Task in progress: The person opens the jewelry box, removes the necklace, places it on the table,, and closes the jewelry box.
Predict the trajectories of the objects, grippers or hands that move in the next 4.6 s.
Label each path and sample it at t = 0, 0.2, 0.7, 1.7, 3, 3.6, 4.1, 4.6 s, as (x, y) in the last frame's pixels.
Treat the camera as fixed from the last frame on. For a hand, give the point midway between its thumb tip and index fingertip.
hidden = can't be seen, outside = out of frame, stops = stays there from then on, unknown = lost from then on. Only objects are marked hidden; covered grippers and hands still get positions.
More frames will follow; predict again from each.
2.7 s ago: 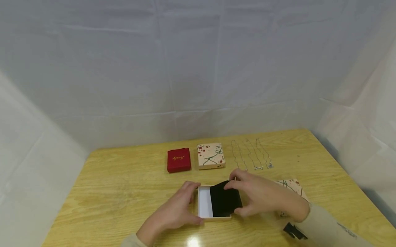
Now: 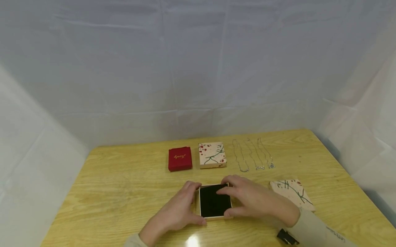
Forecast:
right hand: (214, 201) (215, 199) (216, 200) (215, 201) (229, 192) (258, 191) (274, 197) (277, 196)

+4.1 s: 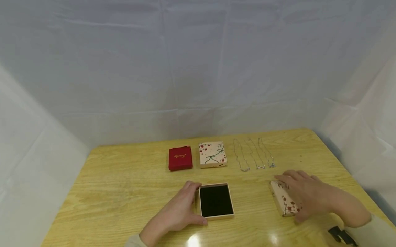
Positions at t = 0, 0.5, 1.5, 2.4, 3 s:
cream floral jewelry box lid: (291, 197) (291, 197) (287, 191) (263, 184) (241, 186)
right hand: (274, 197) (277, 196) (273, 189) (249, 180) (230, 182)

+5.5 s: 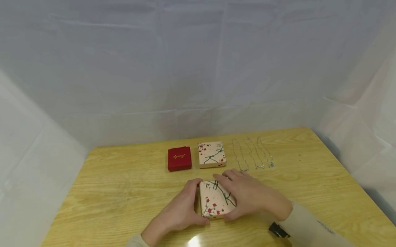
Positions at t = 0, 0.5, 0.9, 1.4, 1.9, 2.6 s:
right hand: (212, 194) (220, 195) (220, 195) (220, 196) (221, 196) (220, 193)

